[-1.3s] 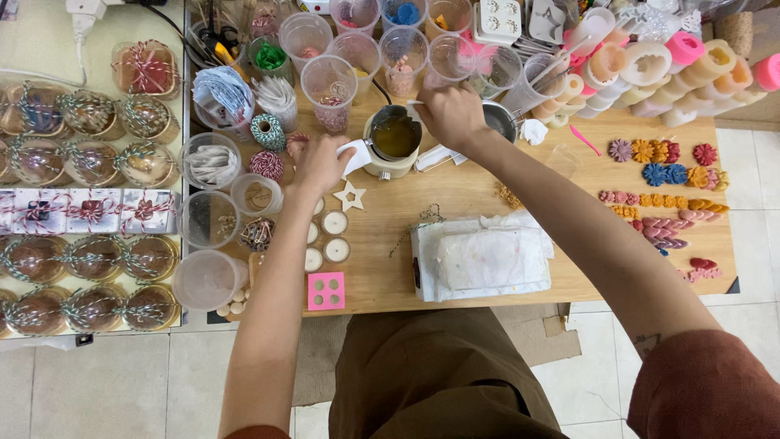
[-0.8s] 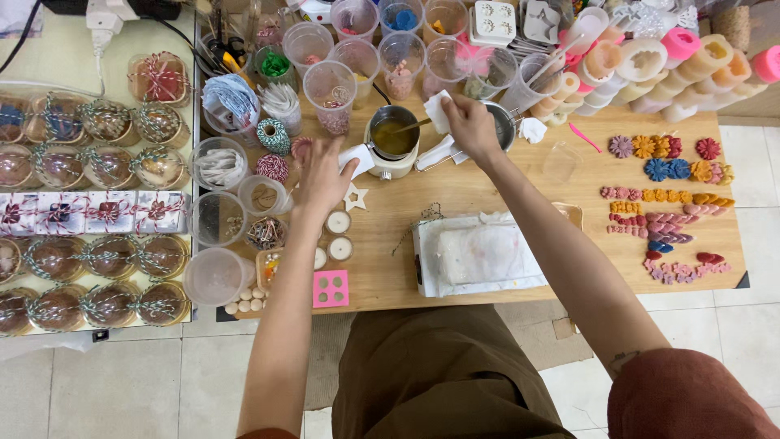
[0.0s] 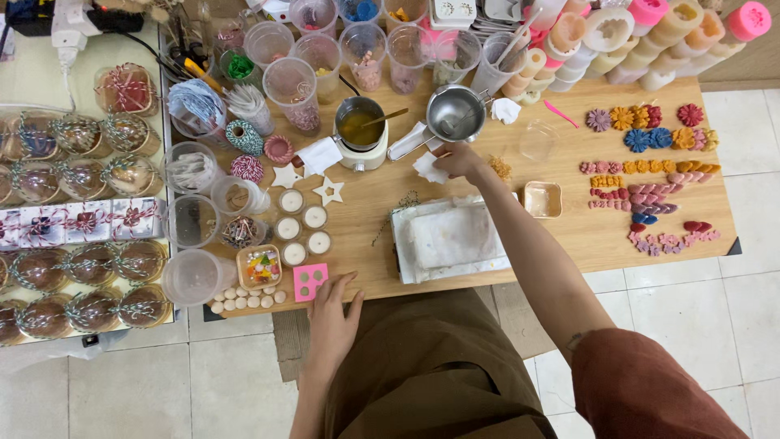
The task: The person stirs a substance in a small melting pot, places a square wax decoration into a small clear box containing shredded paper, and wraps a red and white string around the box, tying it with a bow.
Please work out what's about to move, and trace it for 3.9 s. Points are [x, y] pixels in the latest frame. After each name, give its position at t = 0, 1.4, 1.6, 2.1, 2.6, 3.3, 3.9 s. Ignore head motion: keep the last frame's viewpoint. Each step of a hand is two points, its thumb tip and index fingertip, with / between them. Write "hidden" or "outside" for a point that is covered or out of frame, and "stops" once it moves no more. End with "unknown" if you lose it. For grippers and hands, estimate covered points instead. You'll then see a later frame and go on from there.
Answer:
small square tan box: [542, 200] [535, 195] [563, 180] [458, 235] [458, 242] stops
clump of tan shredded paper: [498, 168] [498, 168] [498, 168] [498, 168] [483, 174] [528, 153] [472, 228]
left hand: [360, 295]/[351, 275] [401, 280]/[399, 272] [405, 282]/[402, 270] [449, 271]/[431, 236] [417, 274]/[397, 237] [437, 215]/[439, 192] [465, 229]/[468, 195]
right hand: [434, 163]/[433, 157] [551, 199]/[557, 200] [578, 187]/[583, 189] [472, 243]/[484, 229] [496, 185]/[475, 158] [532, 159]/[528, 151] [474, 258]/[493, 207]

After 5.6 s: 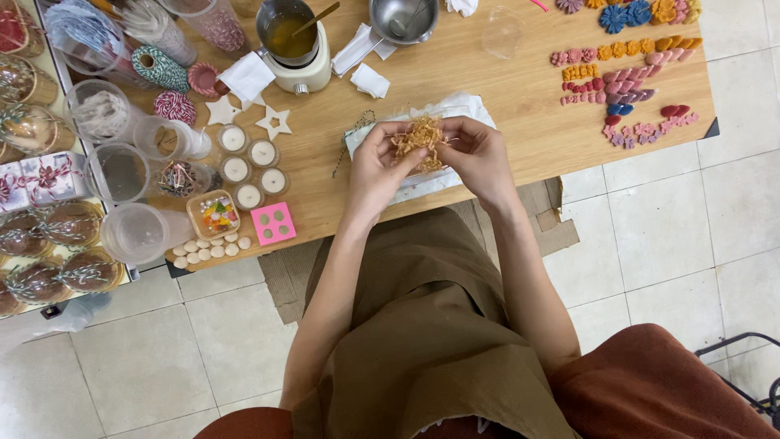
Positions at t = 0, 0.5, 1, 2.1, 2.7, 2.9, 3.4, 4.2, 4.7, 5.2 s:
clump of tan shredded paper: [418, 144] [420, 147] [434, 139] [411, 149] [411, 146] [411, 148] [415, 148] [416, 153] [416, 152] [422, 149]
left hand: [423, 150]/[412, 127] [417, 152]/[412, 130] [388, 154]/[373, 122] [421, 194]/[408, 158] [413, 190]/[396, 163] [409, 191]/[397, 169] [412, 194]/[399, 161] [410, 194]/[394, 169] [416, 206]/[408, 179] [419, 195]/[409, 170]
right hand: [436, 146]/[432, 133] [438, 150]/[432, 137] [454, 141]/[450, 128] [428, 151]/[427, 138] [427, 155]/[423, 140] [435, 148]/[432, 129] [432, 155]/[428, 136] [443, 155]/[437, 141] [427, 163]/[422, 149] [436, 165]/[432, 150]

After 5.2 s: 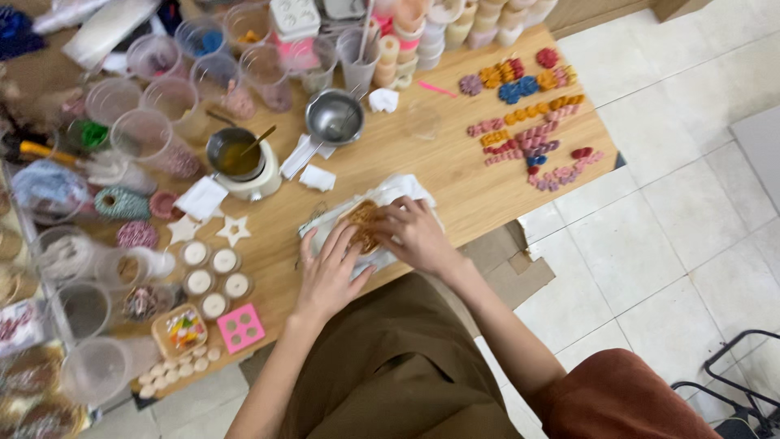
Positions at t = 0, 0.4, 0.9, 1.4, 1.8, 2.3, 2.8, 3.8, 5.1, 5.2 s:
clump of tan shredded paper: [362, 227] [365, 229] [359, 225] [365, 226] [371, 227] [360, 247] stops
orange wax flower: [546, 80] [546, 80] [546, 80] [546, 80] [546, 80] [546, 80] [546, 80] [557, 94] [375, 234] [365, 244]
left hand: [371, 267]/[358, 246] [363, 259]/[358, 247] [363, 259]/[365, 239] [377, 261]/[367, 245] [375, 257]/[368, 245] [407, 267]/[404, 252] [462, 298]/[463, 288] [467, 319]/[460, 323] [398, 333]/[397, 325] [392, 339]/[392, 330]
right hand: [377, 238]/[371, 226] [379, 233]/[374, 221] [377, 236]/[367, 223] [381, 242]/[378, 238] [387, 234]/[382, 223] [445, 202]/[447, 194] [567, 138]/[569, 134] [561, 99]/[566, 98] [382, 237]/[383, 229] [369, 244]/[369, 237]

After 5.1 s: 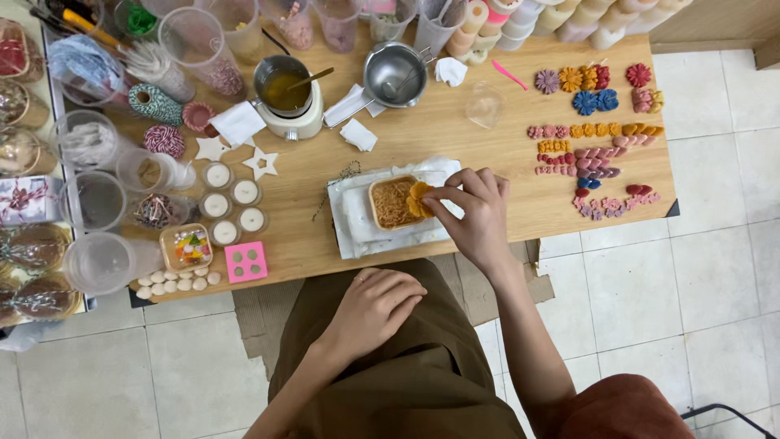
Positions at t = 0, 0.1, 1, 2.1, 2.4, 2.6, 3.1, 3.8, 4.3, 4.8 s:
orange wax flower: [419, 199] [407, 204] [406, 208] [416, 218] stops
pink ribbon bow: hidden hidden hidden hidden hidden hidden hidden hidden outside [403, 164]
left hand: [415, 302]/[417, 294] [408, 305]/[410, 297] [383, 307]/[386, 299] outside outside outside outside outside outside [381, 152]/[375, 124]
right hand: [429, 204]/[432, 197] [413, 207]/[416, 200] [399, 216]/[401, 210] [382, 178]/[381, 163] [398, 182]/[394, 171] [405, 198]/[405, 195] [386, 202]/[386, 196] [393, 206]/[389, 205] [394, 172]/[390, 163] [418, 195]/[424, 165]

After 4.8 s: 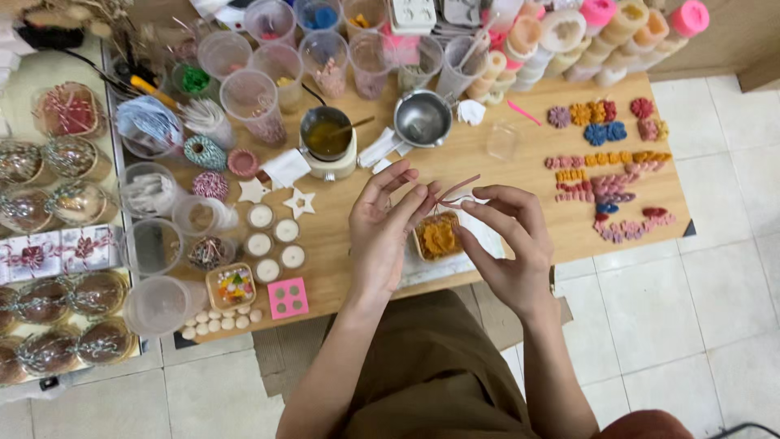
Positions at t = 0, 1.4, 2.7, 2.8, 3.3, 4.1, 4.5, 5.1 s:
pink ribbon bow: [441, 199] [431, 224] [431, 229] [432, 229] [446, 239] stops
left hand: [420, 188]/[410, 162] [424, 282]/[420, 267] [428, 259]/[430, 252] [428, 262]/[430, 250] [397, 309]/[394, 292] [176, 245]/[164, 242] [162, 233]/[159, 229] [445, 380]/[446, 366]
right hand: [458, 228]/[468, 201] [459, 240]/[463, 230] [475, 252]/[475, 246] [473, 251]/[476, 246] [473, 265]/[478, 252] [487, 276]/[487, 271] [487, 268]/[487, 264] [469, 362]/[456, 346]

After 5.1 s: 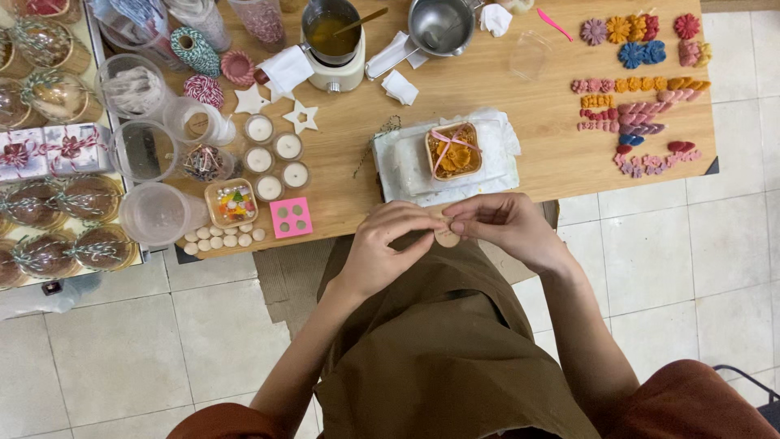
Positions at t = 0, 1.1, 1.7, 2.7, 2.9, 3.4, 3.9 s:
small square tan box: [453, 150] [453, 150] [462, 145] [470, 147] [472, 147] [473, 147] [488, 145]
round kraft paper tag: [446, 233] [469, 162] stops
left hand: [433, 235]/[436, 219] [454, 172]/[449, 161] [452, 174]/[427, 143] [466, 185]/[448, 117] [463, 188]/[451, 127] [459, 189]/[449, 126] [454, 199]/[428, 134]
right hand: [459, 226]/[448, 213] [483, 164]/[484, 157] [473, 165]/[476, 157] [471, 167]/[473, 157] [472, 165]/[474, 157] [472, 166]/[474, 158] [545, 154]/[546, 149]

